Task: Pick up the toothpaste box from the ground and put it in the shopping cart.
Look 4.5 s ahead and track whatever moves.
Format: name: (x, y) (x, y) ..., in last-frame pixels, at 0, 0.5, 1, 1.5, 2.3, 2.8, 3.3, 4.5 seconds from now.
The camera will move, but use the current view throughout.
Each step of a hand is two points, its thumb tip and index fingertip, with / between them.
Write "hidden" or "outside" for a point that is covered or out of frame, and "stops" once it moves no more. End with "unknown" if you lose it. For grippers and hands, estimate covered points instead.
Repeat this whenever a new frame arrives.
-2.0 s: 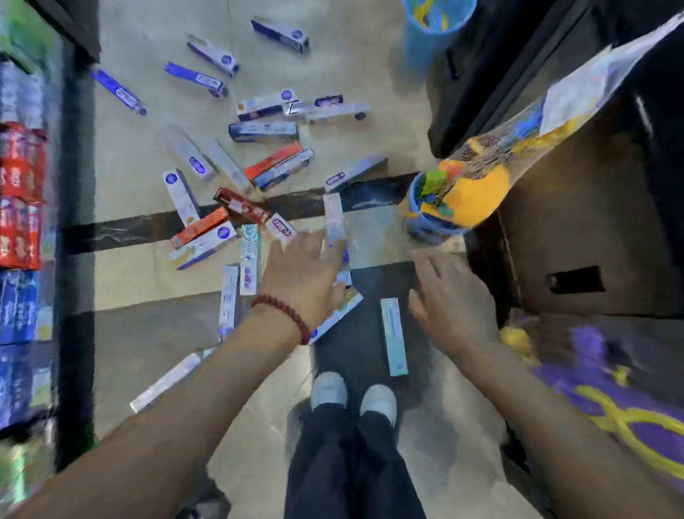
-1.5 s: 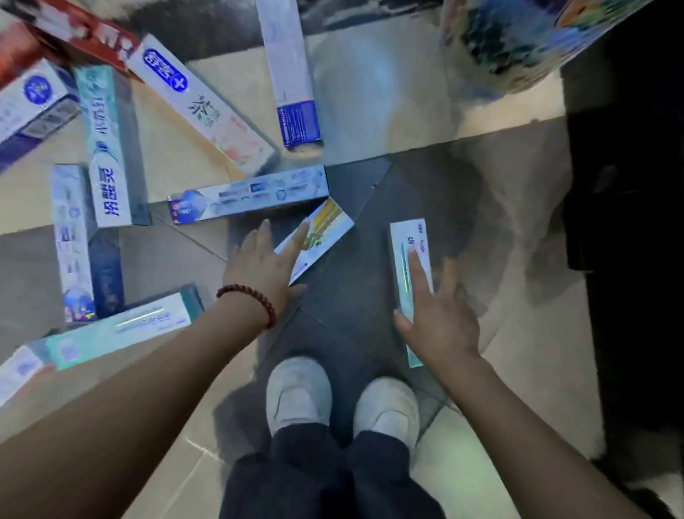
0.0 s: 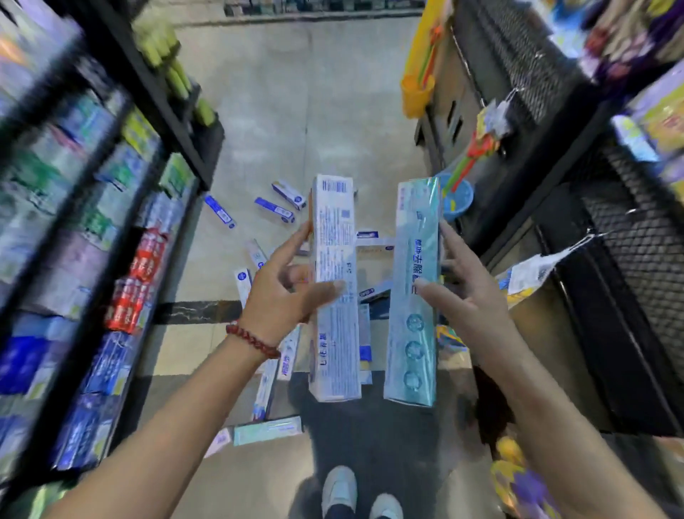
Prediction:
white toothpaste box with blue logo: (336, 289) (59, 142) hidden hidden hidden hidden hidden hidden
shiny teal toothpaste box with round icons: (414, 291) hidden hidden hidden hidden hidden outside hidden
left hand: (343, 292)/(313, 223) (146, 123)/outside unknown
right hand: (411, 285)/(431, 218) (409, 60)/outside unknown

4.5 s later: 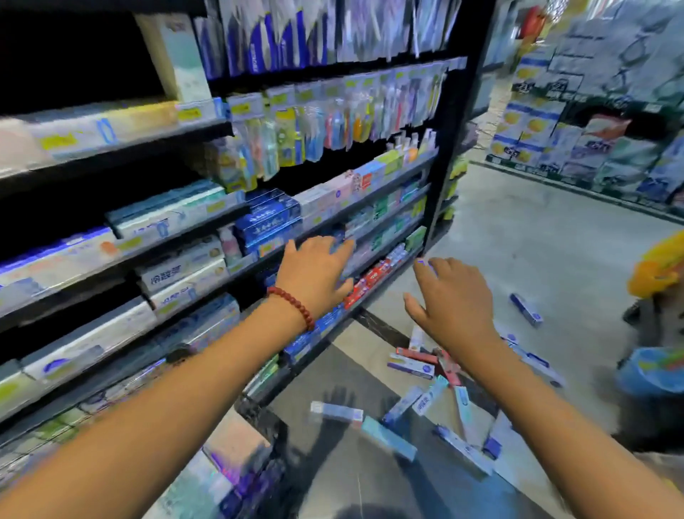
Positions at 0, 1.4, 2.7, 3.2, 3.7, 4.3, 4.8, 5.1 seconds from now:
pink and white toothpaste box: (337, 412) (337, 412) (361, 401) (390, 325) (392, 193) (322, 149) (112, 287) hidden
mint green toothpaste box with QR code: (389, 439) (389, 439) (394, 400) (413, 312) (422, 185) (371, 134) (226, 193) (8, 403)
left hand: (353, 273)/(351, 233) (373, 345)/(374, 331) (365, 400)/(365, 374) (391, 317)/(375, 294) (384, 176)/(359, 147) (281, 114)/(214, 59) outside unknown
right hand: (414, 306)/(429, 286) (417, 374)/(417, 359) (395, 419)/(402, 395) (407, 326)/(420, 303) (418, 205)/(432, 170) (357, 155)/(362, 96) (220, 220)/(200, 131) (31, 423)/outside

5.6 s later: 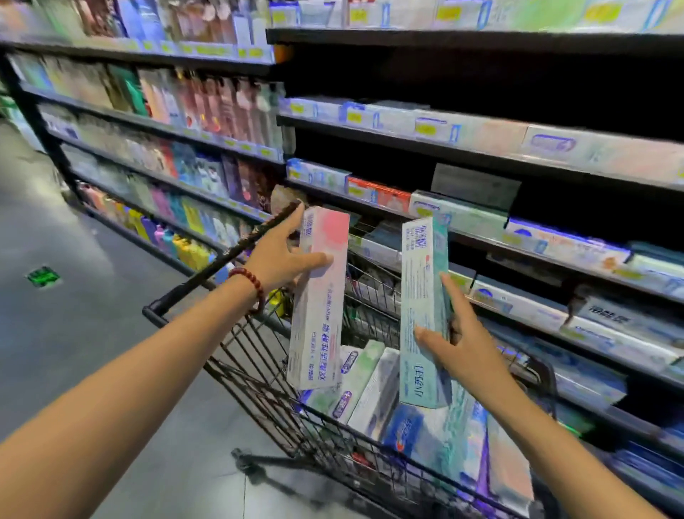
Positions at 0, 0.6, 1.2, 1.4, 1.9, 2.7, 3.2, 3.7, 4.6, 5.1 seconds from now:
pink and white toothpaste box: (320, 299) (319, 307) (305, 349) (306, 339) (315, 321) hidden hidden hidden hidden hidden
mint green toothpaste box with QR code: (425, 311) (384, 332) (352, 374) (324, 371) stops
left hand: (329, 256)/(302, 204) (330, 293)/(311, 260) (319, 343)/(313, 315) (325, 328)/(324, 303) (427, 272)/(441, 251) unknown
right hand: (414, 330)/(439, 272) (376, 334)/(393, 299) (337, 365)/(361, 338) (349, 345)/(369, 325) (477, 345)/(501, 330) unknown

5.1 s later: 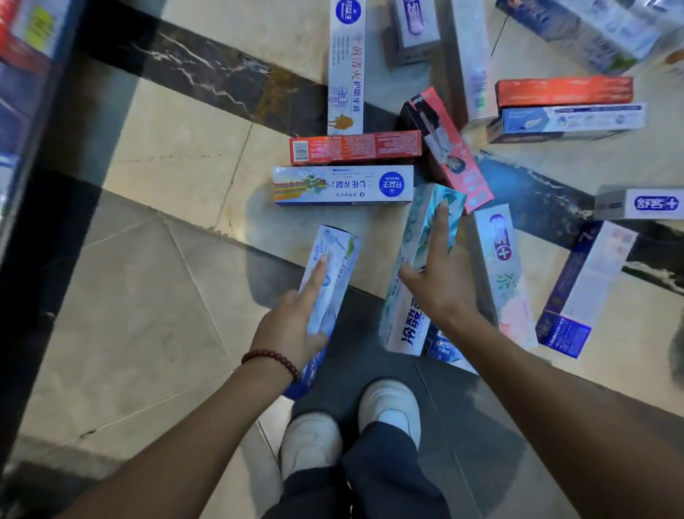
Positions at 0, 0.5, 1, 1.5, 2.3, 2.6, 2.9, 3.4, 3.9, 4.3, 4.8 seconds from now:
blue Crest toothpaste box: (322, 310) (201, 292) hidden hidden hidden hidden hidden hidden hidden hidden hidden
teal and white toothpaste box with dark lettering: (421, 270) (649, 330) hidden hidden hidden hidden hidden hidden hidden hidden hidden
right hand: (400, 263)/(445, 200) (563, 311)/outside unknown

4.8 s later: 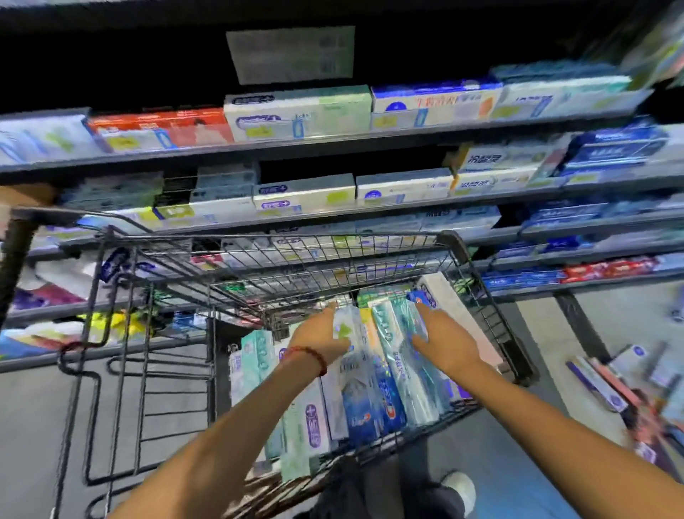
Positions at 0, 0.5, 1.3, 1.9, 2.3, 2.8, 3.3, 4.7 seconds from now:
blue Crest toothpaste box: (611, 500) (611, 500) (611, 500) (611, 500) (611, 500) (611, 500) (617, 500) outside
left hand: (349, 337)/(334, 298) (578, 260)/(612, 197) outside outside outside (626, 496)/(655, 495) (599, 487)/(636, 505) outside
right hand: (411, 332)/(418, 298) (656, 340)/outside outside outside outside outside (652, 513)/outside outside

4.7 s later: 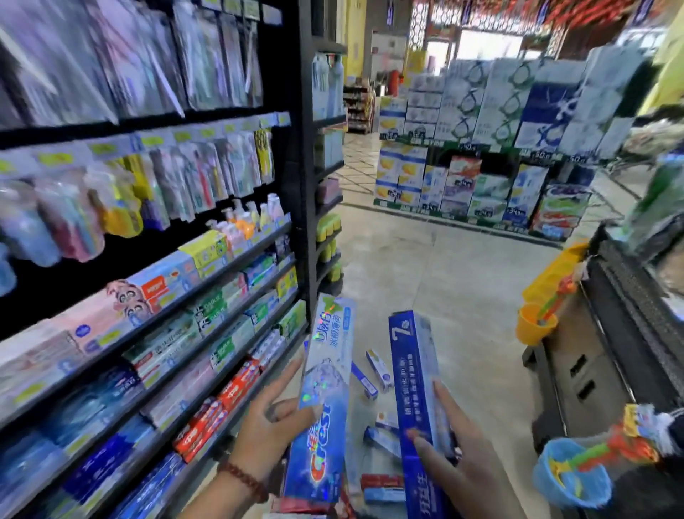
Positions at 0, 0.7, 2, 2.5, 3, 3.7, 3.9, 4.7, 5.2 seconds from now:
blue Crest toothpaste box: (322, 401) outside hidden hidden hidden hidden hidden hidden hidden
dark blue and white toothpaste box: (420, 415) (270, 289) hidden hidden hidden hidden hidden hidden hidden
left hand: (329, 423)/(311, 361) outside unknown
right hand: (402, 439)/(434, 369) (274, 323)/(274, 231) unknown

